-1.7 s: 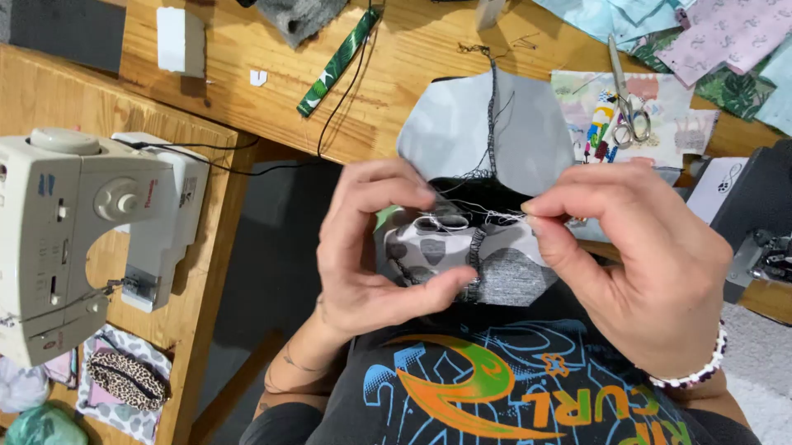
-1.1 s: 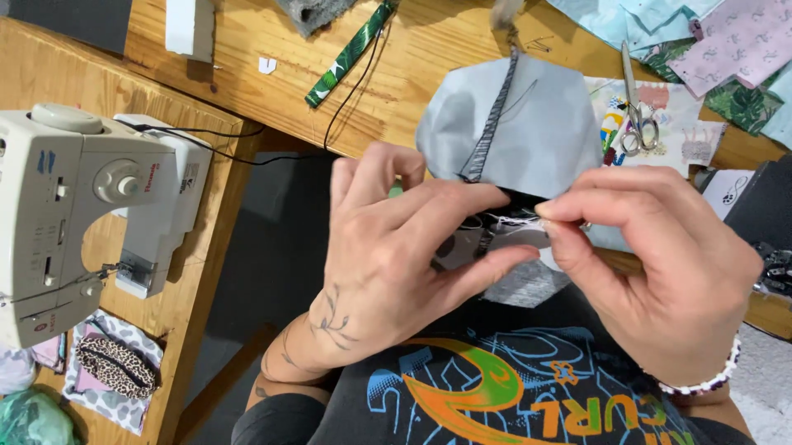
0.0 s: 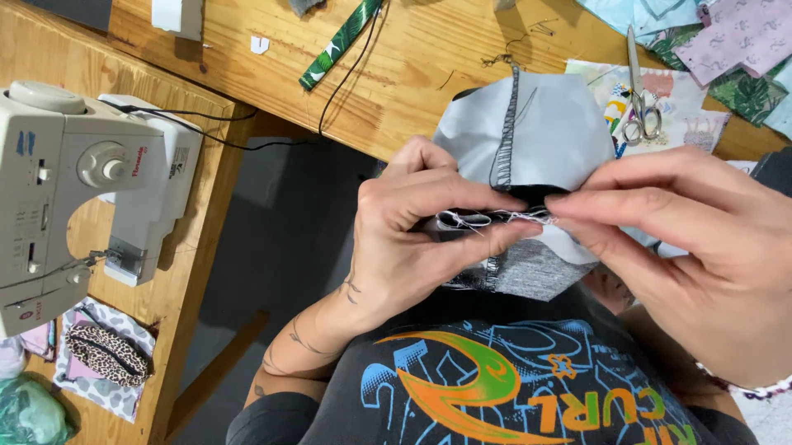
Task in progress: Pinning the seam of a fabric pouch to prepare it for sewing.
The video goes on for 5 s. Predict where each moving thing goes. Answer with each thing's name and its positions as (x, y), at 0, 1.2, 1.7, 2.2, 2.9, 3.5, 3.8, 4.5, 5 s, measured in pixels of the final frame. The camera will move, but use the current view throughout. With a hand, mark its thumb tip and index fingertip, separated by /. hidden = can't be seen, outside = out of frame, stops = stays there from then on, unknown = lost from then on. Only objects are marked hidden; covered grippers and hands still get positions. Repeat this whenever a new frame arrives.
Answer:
left hand: (529, 237)/(519, 203) (534, 239)/(522, 220) (538, 249)/(526, 222) (543, 261)/(538, 221) (496, 211)/(527, 210) (503, 198)/(505, 215) (500, 232)/(509, 218) (526, 222)/(523, 203) (533, 228)/(531, 203)
right hand: (567, 207)/(556, 193) (587, 246)/(606, 221) (565, 224)/(587, 218) (575, 219)/(589, 212) (595, 230)/(585, 221) (597, 228)/(584, 224) (590, 227)/(577, 220) (588, 200)/(587, 215) (568, 209)/(565, 224)

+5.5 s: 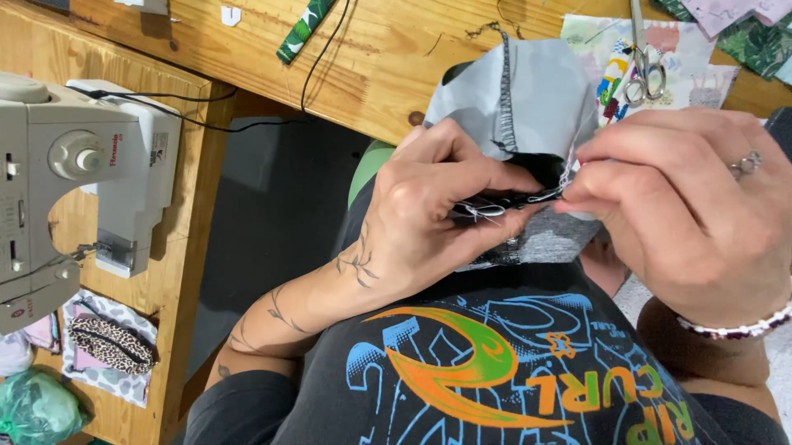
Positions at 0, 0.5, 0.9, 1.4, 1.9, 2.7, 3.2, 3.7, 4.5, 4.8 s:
grey patterned fabric pouch: (520, 155) (515, 153) (522, 155) (426, 116) (388, 97) (363, 44) (366, 40) (372, 57) (370, 55) (389, 65)
left hand: (532, 208)/(535, 180) (535, 209)/(534, 173) (533, 202)/(532, 174) (435, 138)/(423, 119) (406, 127)/(396, 105) (379, 79)/(373, 56) (382, 76)/(366, 64) (383, 89)/(367, 81) (379, 97)/(373, 82) (398, 119)/(394, 98)
right hand: (561, 180)/(581, 170) (565, 198)/(586, 186) (578, 184)/(592, 191) (600, 80)/(608, 72) (529, 12)/outside (411, 104)/(436, 104) (411, 112)/(427, 104) (421, 129)/(432, 124) (395, 125)/(403, 118) (417, 125)/(430, 109)

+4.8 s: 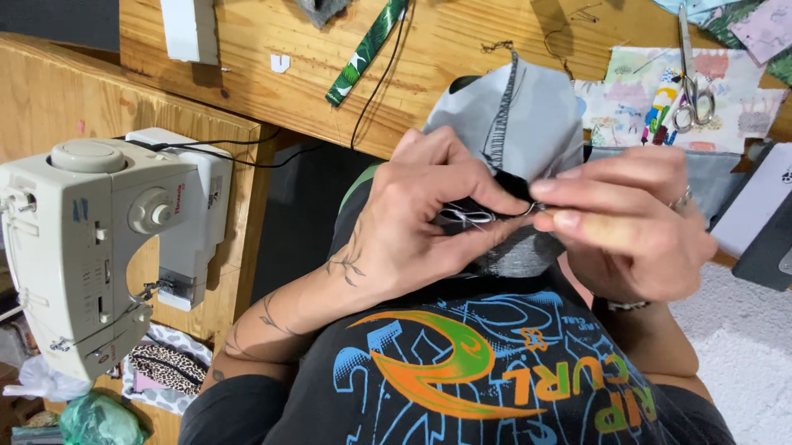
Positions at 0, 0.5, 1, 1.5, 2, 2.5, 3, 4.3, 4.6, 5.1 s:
grey patterned fabric pouch: (510, 171) (504, 189) (498, 210) (505, 211) (498, 198) (505, 176) (498, 189) (583, 257) (586, 265) (588, 267)
left hand: (524, 223)/(520, 205) (499, 231)/(478, 212) (477, 247)/(453, 245) (506, 251)/(484, 231) (489, 242)/(488, 203) (460, 240)/(480, 227) (476, 287)/(482, 261) (555, 307)/(540, 309) (569, 318)/(577, 315) (579, 349)/(567, 328)
right hand: (533, 220)/(555, 215) (534, 188)/(539, 186) (528, 225)/(531, 226) (539, 235)/(533, 218) (537, 212)/(547, 213) (526, 199)/(528, 204) (532, 232)/(533, 221) (591, 285)/(604, 294) (585, 300)/(634, 293) (625, 318)/(648, 314)

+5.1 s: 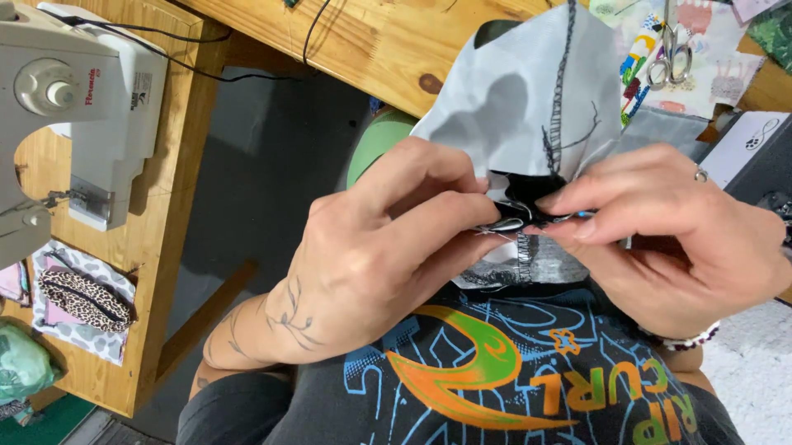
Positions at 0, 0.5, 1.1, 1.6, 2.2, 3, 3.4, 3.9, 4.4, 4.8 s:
grey patterned fabric pouch: (526, 155) (523, 153) (497, 172) (487, 181) (496, 172) (491, 167) (504, 162) (510, 151) (526, 162) (534, 164)
blue-headed sewing pin: (582, 215) (564, 225) (542, 238) (523, 246) (531, 240) (541, 231) (552, 234) (567, 237) (583, 241) (584, 248)
left hand: (496, 231)/(487, 207) (496, 230)/(508, 218) (433, 254)/(468, 237) (456, 247)/(416, 257) (477, 255)/(458, 243) (473, 260)/(467, 223) (475, 240)/(474, 224) (477, 228)/(472, 210) (500, 256)/(497, 231) (509, 247)/(497, 230)
right hand: (563, 240)/(586, 224) (543, 245)/(579, 223) (528, 242)/(537, 250) (504, 249)/(518, 261) (502, 238)/(524, 236) (505, 245)/(589, 257) (513, 248)/(572, 239) (541, 225)/(566, 208) (550, 246)/(592, 232) (553, 256)/(585, 225)

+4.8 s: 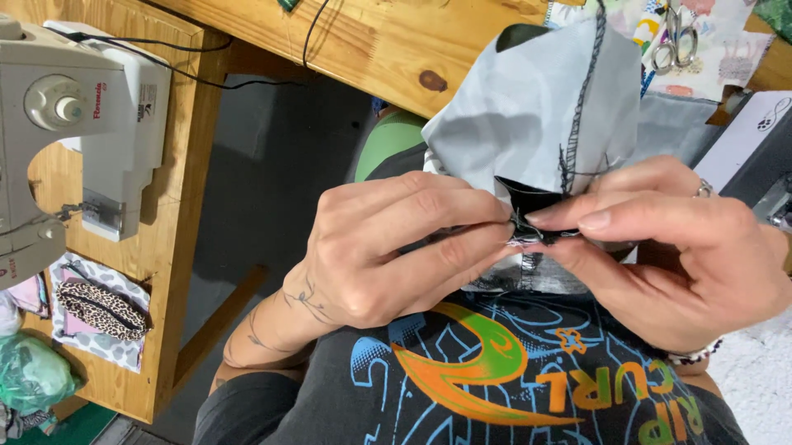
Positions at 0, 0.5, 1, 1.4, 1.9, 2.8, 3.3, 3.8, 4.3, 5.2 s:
grey patterned fabric pouch: (535, 161) (529, 171) (533, 177) (542, 180) (558, 153) (519, 200) (514, 196) (522, 160) (525, 148) outside
blue-headed sewing pin: (589, 243) (591, 251) (604, 267) (592, 277) (607, 259) hidden hidden hidden hidden hidden
left hand: (511, 247)/(499, 230) (512, 264)/(497, 246) (513, 282)/(512, 266) (494, 282)/(522, 272) (515, 223)/(500, 220) (498, 286)/(528, 267) (513, 279)/(484, 300) (527, 241)/(561, 197) (524, 204)/(533, 206) (359, 26)/(390, 41)
right hand: (559, 251)/(589, 219) (559, 269)/(602, 245) (552, 285)/(641, 275) (540, 292)/(565, 265) (556, 241)/(578, 228) (575, 282)/(655, 279) (565, 263)/(567, 248) (562, 238)/(564, 215) (529, 198)/(544, 187) (470, 84)/(509, 47)

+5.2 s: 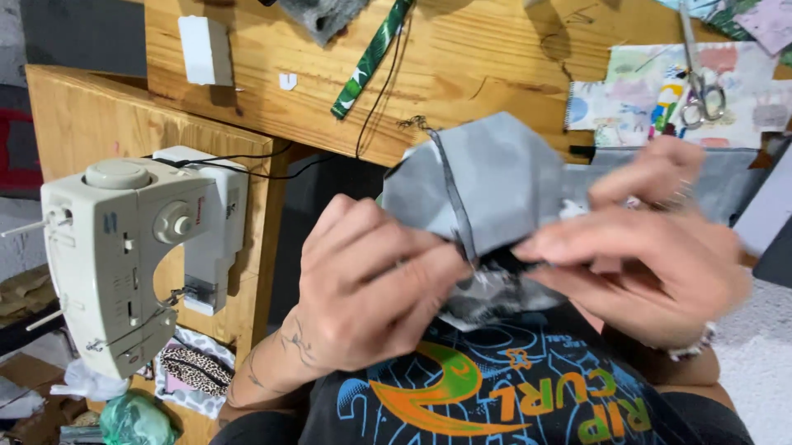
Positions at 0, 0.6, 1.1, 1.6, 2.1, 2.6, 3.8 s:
grey patterned fabric pouch: (483, 216) (434, 223) (400, 216) (402, 206) (416, 201) (436, 192) (492, 200)
left hand: (450, 275)/(463, 257) (369, 289)/(403, 287) (319, 270)/(386, 264) (348, 251)/(382, 247) (380, 237)/(401, 232) (413, 213)/(418, 208) (455, 218)/(462, 215)
right hand: (518, 251)/(545, 237) (514, 292)/(480, 282) (456, 280)/(446, 258) (461, 268)/(440, 239) (455, 254)/(455, 231) (635, 31)/(635, 23) (593, 60)/(586, 53)

